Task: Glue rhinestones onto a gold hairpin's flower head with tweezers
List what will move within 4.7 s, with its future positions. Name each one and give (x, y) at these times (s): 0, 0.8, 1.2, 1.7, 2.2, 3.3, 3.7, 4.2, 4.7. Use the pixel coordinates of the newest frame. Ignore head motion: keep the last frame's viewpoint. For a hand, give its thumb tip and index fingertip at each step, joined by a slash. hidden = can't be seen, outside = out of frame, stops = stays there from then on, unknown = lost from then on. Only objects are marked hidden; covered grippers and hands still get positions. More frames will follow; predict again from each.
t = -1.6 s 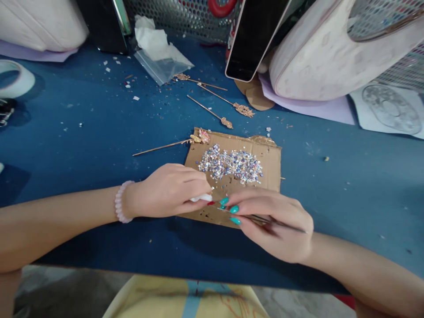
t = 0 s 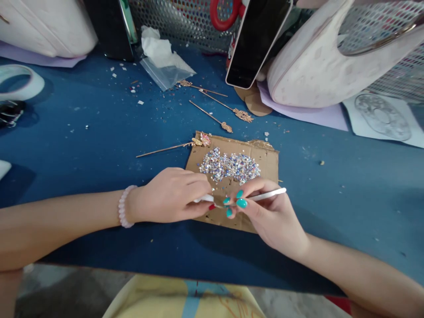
metal curved-tip tweezers: (253, 199) (266, 222) (263, 222) (253, 200) (249, 201) (293, 142) (295, 144) (306, 143) (305, 144)
small glue bottle with white nozzle: (201, 199) (204, 203) (205, 205) (206, 207) (206, 205) (207, 211) (207, 212) stops
left hand: (208, 200)/(202, 198) (202, 201)/(214, 203) (205, 203)/(215, 204) (206, 205)/(214, 202) (207, 204)/(214, 201) (208, 210)/(209, 205) (206, 209)/(208, 205) (202, 210)/(211, 206) (202, 213)/(209, 209)
right hand: (239, 204)/(243, 199) (244, 218)/(241, 225) (242, 215)/(236, 223) (234, 204)/(237, 201) (235, 204)/(239, 201) (277, 145)/(276, 143) (279, 148)/(279, 146) (290, 148)/(288, 147) (289, 150)/(285, 148)

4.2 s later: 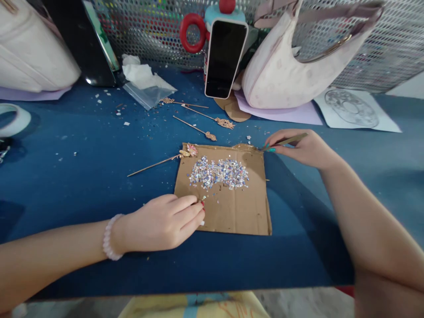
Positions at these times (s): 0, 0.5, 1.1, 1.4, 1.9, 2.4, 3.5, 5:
metal curved-tip tweezers: (282, 142) (281, 144) (283, 146) (281, 147) (276, 153) (279, 153) (281, 149) (280, 147)
right hand: (269, 148)/(268, 147) (269, 150)/(266, 149) (273, 153)/(268, 151) (274, 153)/(266, 151) (271, 155)/(259, 155) (276, 156)/(265, 160) (277, 152)/(266, 154) (278, 147)/(267, 151)

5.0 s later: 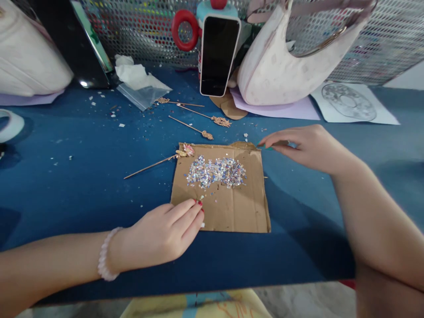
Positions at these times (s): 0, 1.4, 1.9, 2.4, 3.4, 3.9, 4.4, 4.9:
metal curved-tip tweezers: (277, 144) (275, 136) (277, 132) (275, 134) (273, 133) (273, 133) (274, 135) (280, 137)
right hand: (275, 144)/(264, 148) (272, 139)/(268, 141) (269, 135)/(270, 134) (268, 134)/(272, 134) (264, 132)/(269, 133) (268, 132)/(270, 132) (272, 135)/(271, 134) (277, 139)/(276, 138)

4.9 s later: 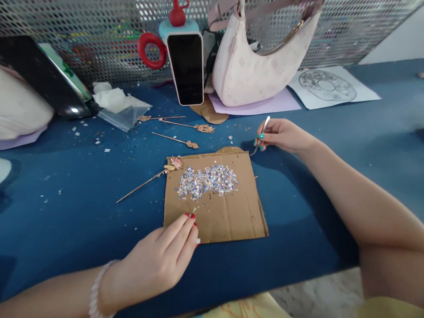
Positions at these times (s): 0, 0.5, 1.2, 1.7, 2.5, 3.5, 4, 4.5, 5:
metal curved-tip tweezers: (262, 135) (261, 135) (255, 137) (255, 136) (254, 136) (257, 130) (255, 131) (258, 128) (275, 185)
small glue bottle with white nozzle: (197, 240) (193, 237) (169, 207) (172, 206) (204, 153) (220, 133) (222, 133) (204, 158) (208, 215)
left hand: (193, 242)/(198, 229) (192, 238)/(197, 228) (182, 208)/(187, 203) (188, 208)/(191, 201) (218, 161)/(220, 160) (225, 137)/(227, 139) (229, 139)/(230, 138) (232, 147)/(232, 147) (236, 218)/(245, 224)
right hand: (259, 138)/(259, 136) (259, 138)/(258, 134) (255, 139)/(253, 135) (254, 140)/(251, 136) (252, 141)/(250, 136) (258, 131)/(253, 127) (257, 130)/(253, 128) (262, 129)/(258, 125) (263, 202)/(262, 191)

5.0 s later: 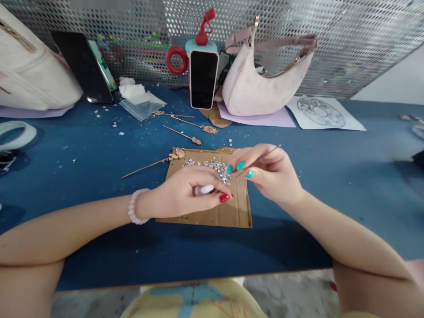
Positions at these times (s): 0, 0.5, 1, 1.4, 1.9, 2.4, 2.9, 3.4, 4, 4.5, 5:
metal curved-tip tweezers: (254, 162) (252, 165) (249, 175) (256, 176) (270, 187) (258, 180) (244, 168) (232, 169) (239, 165) (259, 167) (261, 170)
small glue bottle with white nozzle: (202, 190) (203, 195) (205, 199) (204, 188) (212, 183) (210, 181) (206, 183) (207, 193) (206, 182) (207, 176) (210, 177)
left hand: (224, 195)/(230, 200) (223, 199)/(231, 204) (223, 202)/(233, 208) (218, 188)/(228, 188) (211, 179)/(232, 173) (210, 179)/(216, 177) (209, 178)/(217, 171) (211, 185)/(211, 187) (208, 178)/(214, 178) (203, 178)/(218, 170) (207, 176)/(217, 172)
right hand: (245, 174)/(245, 166) (241, 178)/(242, 171) (240, 183)/(241, 182) (247, 182)/(246, 177) (251, 189)/(245, 200) (239, 181)/(237, 187) (234, 171)/(238, 171) (228, 171)/(231, 170) (236, 167)/(240, 166) (242, 172)/(245, 172) (242, 175)/(247, 183)

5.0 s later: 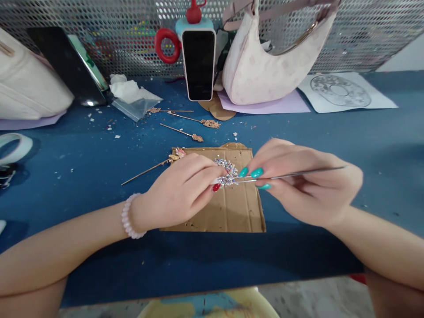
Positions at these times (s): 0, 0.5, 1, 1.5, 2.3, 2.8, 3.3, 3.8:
metal curved-tip tweezers: (282, 176) (265, 174) (276, 197) (262, 189) (254, 180) (262, 190) (265, 197) (264, 202)
small glue bottle with white nozzle: (215, 181) (214, 183) hidden hidden (215, 191) (210, 194) stops
left hand: (211, 181)/(223, 175) (210, 179)/(223, 176) (215, 190)/(222, 187) (215, 191)/(222, 189) (214, 187)/(224, 181) stops
right hand: (254, 181)/(263, 195) (248, 179)/(249, 180) (251, 197)/(238, 216) (244, 188)/(243, 200) (250, 174)/(246, 182) (249, 186)/(245, 199) (255, 195)/(241, 208) (247, 196)/(236, 209)

